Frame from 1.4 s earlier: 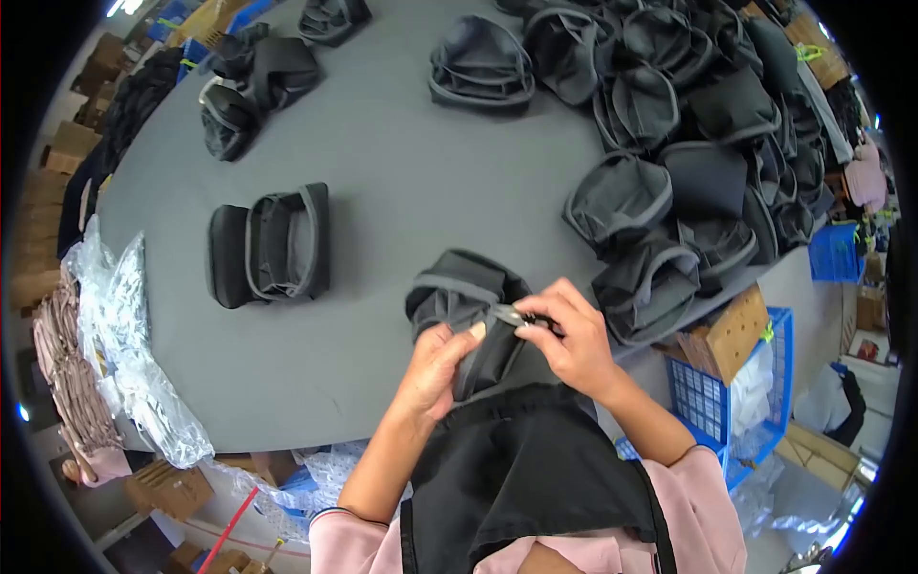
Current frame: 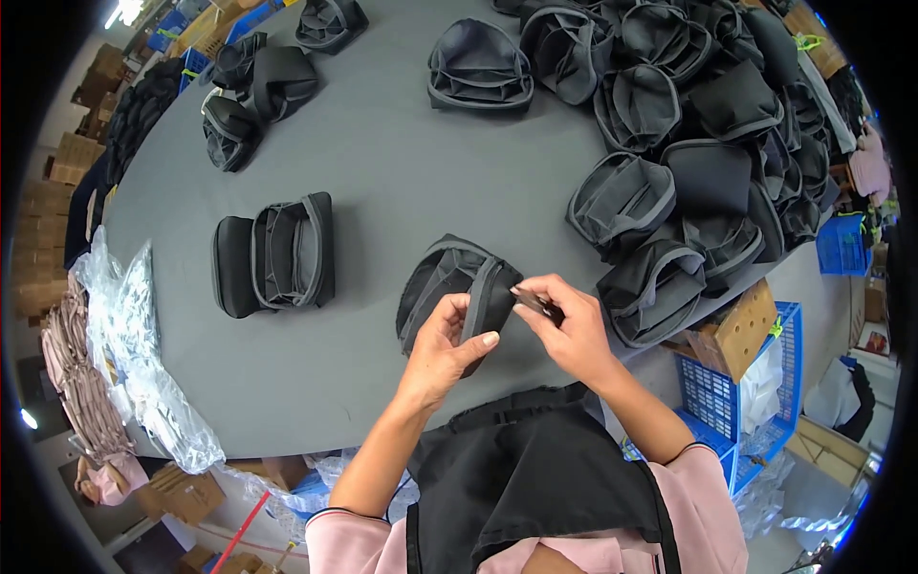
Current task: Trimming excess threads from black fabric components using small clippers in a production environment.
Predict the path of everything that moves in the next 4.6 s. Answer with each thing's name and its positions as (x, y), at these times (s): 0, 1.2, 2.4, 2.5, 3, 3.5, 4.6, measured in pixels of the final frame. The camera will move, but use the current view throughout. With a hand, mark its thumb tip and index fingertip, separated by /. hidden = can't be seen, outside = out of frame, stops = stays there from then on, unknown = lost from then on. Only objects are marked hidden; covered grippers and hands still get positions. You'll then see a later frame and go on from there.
small black thread clippers: (536, 303) (500, 274) (524, 323) (521, 320) (516, 320) (537, 321) (502, 293)
black fabric pouch with gray trim: (456, 298) (449, 340) (442, 326) (443, 326) (444, 326) (442, 323) (430, 319)
left hand: (500, 336)/(486, 306) (490, 313)/(477, 316) (487, 300)/(459, 283) (488, 299)/(459, 283) (488, 301)/(462, 285) (486, 293)/(461, 283) (467, 295)/(452, 296)
right hand: (524, 305)/(523, 290) (475, 293)/(483, 293) (529, 332)/(529, 314) (528, 332)/(526, 312) (525, 326)/(519, 310) (529, 336)/(531, 311) (486, 303)/(487, 303)

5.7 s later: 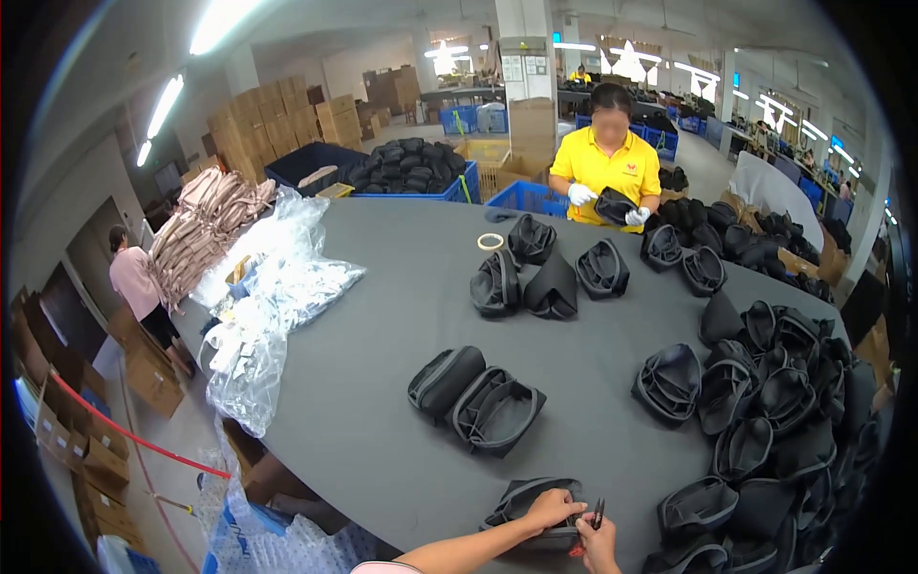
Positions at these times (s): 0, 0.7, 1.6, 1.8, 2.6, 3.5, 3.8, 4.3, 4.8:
small black thread clippers: (597, 517) (596, 526) (588, 529) (587, 527) (610, 533) (601, 519) (612, 531) (606, 524) (599, 538)
black fabric pouch with gray trim: (534, 512) (540, 520) (546, 515) (546, 514) (544, 518) (543, 531) stops
left hand: (586, 506)/(568, 511) (584, 513)/(568, 519) (579, 502)/(568, 510) (579, 501)/(567, 510) (579, 511)/(566, 518) (582, 556)/(567, 544) stops
right hand: (576, 524)/(581, 521) (583, 528)/(585, 526) (587, 536)/(595, 524) (588, 536)/(595, 522) (598, 533)/(607, 526) (587, 520)/(592, 515) (596, 536)/(598, 532) (590, 527)/(594, 533) (591, 537)/(598, 538)

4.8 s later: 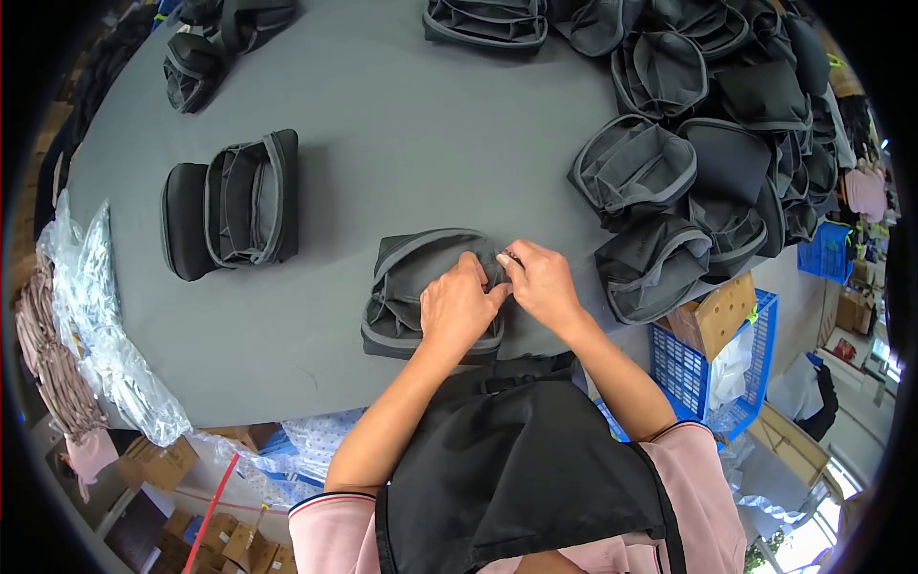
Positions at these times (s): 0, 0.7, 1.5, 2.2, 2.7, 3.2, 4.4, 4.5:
small black thread clippers: (514, 258) (505, 228) (556, 294) (546, 291) (538, 289) (521, 319) (543, 337) (564, 329)
black fabric pouch with gray trim: (435, 293) (433, 290) (479, 308) (477, 309) (476, 310) (452, 311) (456, 310) (459, 307)
left hand: (505, 288)/(475, 282) (495, 298)/(478, 288) (524, 300)/(504, 301) unknown
right hand: (500, 263)/(512, 259) (490, 228)/(482, 227) (559, 308)/(566, 283) (561, 301)/(560, 279) (548, 297)/(548, 279) (524, 324)/(521, 301) (519, 333)/(519, 309) (526, 334)/(531, 305)

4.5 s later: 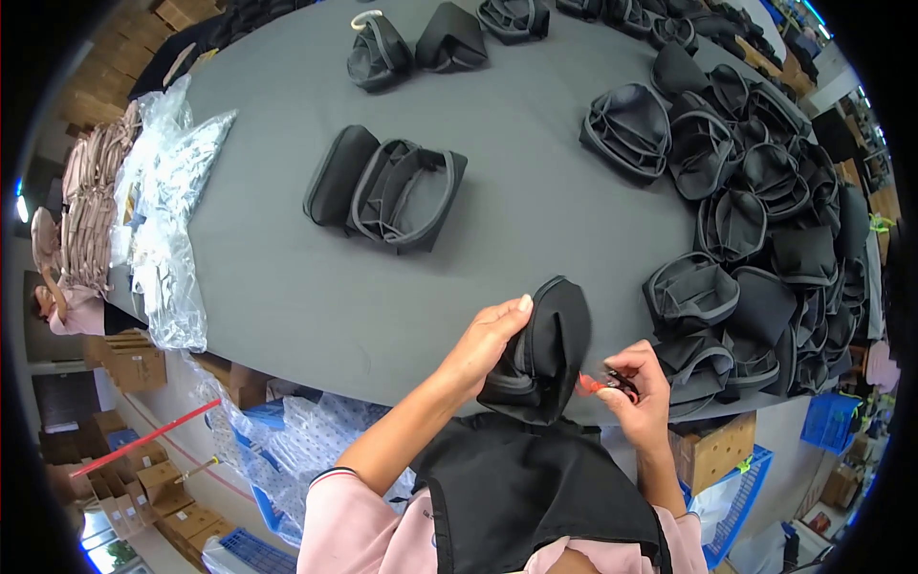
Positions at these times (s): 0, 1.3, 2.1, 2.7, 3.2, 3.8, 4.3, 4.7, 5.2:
small black thread clippers: (620, 383) (627, 189) (613, 363) (573, 349) (594, 367) (596, 371) (595, 366) (588, 365) (587, 365)
black fabric pouch with gray trim: (539, 352) (403, 204) stops
black fabric pouch with gray trim: (625, 133) (617, 148) (542, 288) (515, 336) (516, 327) (522, 337) stops
black fabric pouch with gray trim: (409, 195) (334, 158) stops
left hand: (527, 287)/(542, 314) (344, 163)/(350, 145) (560, 343)/(546, 323) (552, 362)/(536, 347) (547, 341)/(534, 352) (557, 360)/(547, 359) (557, 363)/(546, 365) (556, 362)/(545, 361) (555, 358)/(548, 356)
right hand: (591, 381)/(603, 359) (634, 201)/(632, 195) (611, 339)/(600, 336) (558, 348)/(562, 356) (581, 365)/(590, 352) (598, 380)/(605, 366) (598, 376)/(604, 364) (594, 375)/(597, 360) (592, 377)/(595, 362)

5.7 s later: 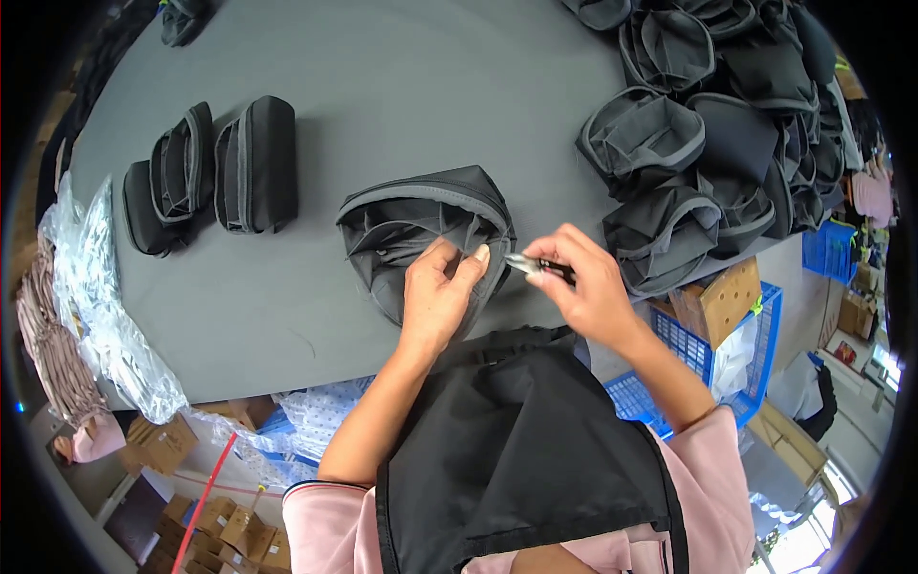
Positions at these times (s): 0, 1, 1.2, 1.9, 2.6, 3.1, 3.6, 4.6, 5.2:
small black thread clippers: (542, 265) (510, 290) (517, 255) (518, 274) (523, 325) (532, 321) (530, 308) (542, 318) (491, 285)
black fabric pouch with gray trim: (426, 247) (422, 242) (421, 240) (445, 294) (456, 288) (454, 293) (449, 315) (458, 304) (427, 264)
left hand: (480, 251)/(462, 271) (464, 242)/(453, 268) (460, 238)/(455, 268) (474, 345)/(479, 334) (512, 341)/(494, 315) (513, 339)/(494, 316) (462, 324)/(472, 325) (478, 316)/(497, 312) (412, 211)/(435, 216)
right hand: (536, 280)/(537, 258) (518, 301)/(517, 281) (499, 272)/(491, 249) (499, 307)/(496, 296) (535, 337)/(533, 312) (538, 334)/(540, 313) (526, 322)/(527, 304) (535, 325)/(539, 305) (464, 297)/(490, 262)

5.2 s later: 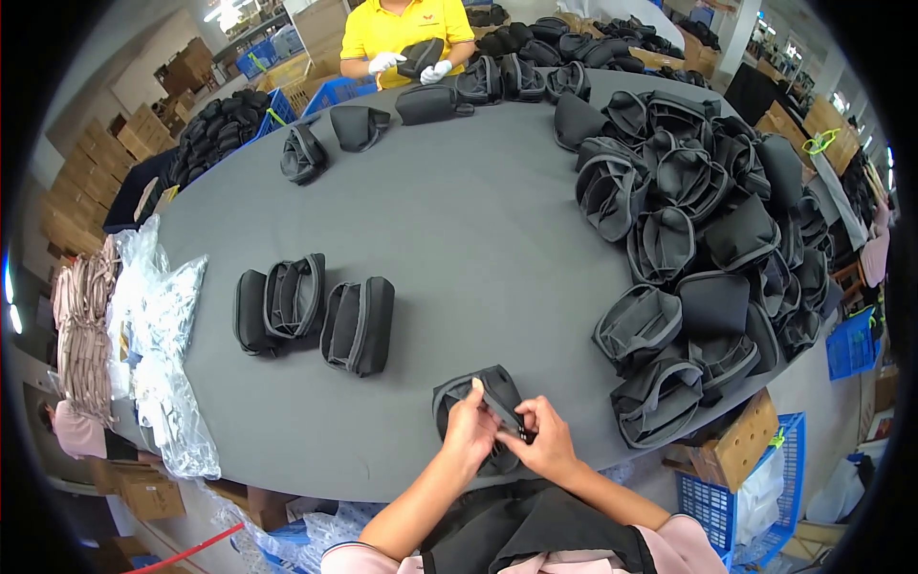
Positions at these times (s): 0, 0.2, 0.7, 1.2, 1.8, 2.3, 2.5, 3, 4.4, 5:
small black thread clippers: (522, 429) (521, 408) (529, 385) (551, 441) (555, 416) (547, 404) (552, 416) (541, 420) (534, 409) (543, 380)
black fabric pouch with gray trim: (479, 413) (477, 409) (477, 402) (484, 405) (487, 405) (480, 401) (475, 406) (477, 405) (469, 396) (478, 393)
left hand: (473, 377)/(488, 383) (467, 374)/(492, 386) (514, 416)/(512, 411) (532, 401)/(515, 400) (538, 393)/(521, 395) (532, 395)/(514, 391) (528, 397)/(506, 395) (528, 396)/(512, 394) (504, 414)/(494, 404) (514, 396)/(503, 390)
right hand: (502, 436)/(523, 414) (502, 412)/(518, 393) (510, 388)/(523, 377) (531, 439)/(540, 425) (533, 425)/(534, 419) (521, 423)/(531, 409) (536, 425)/(545, 409) (543, 428)/(545, 414) (521, 409)/(526, 410) (526, 387)/(529, 389)

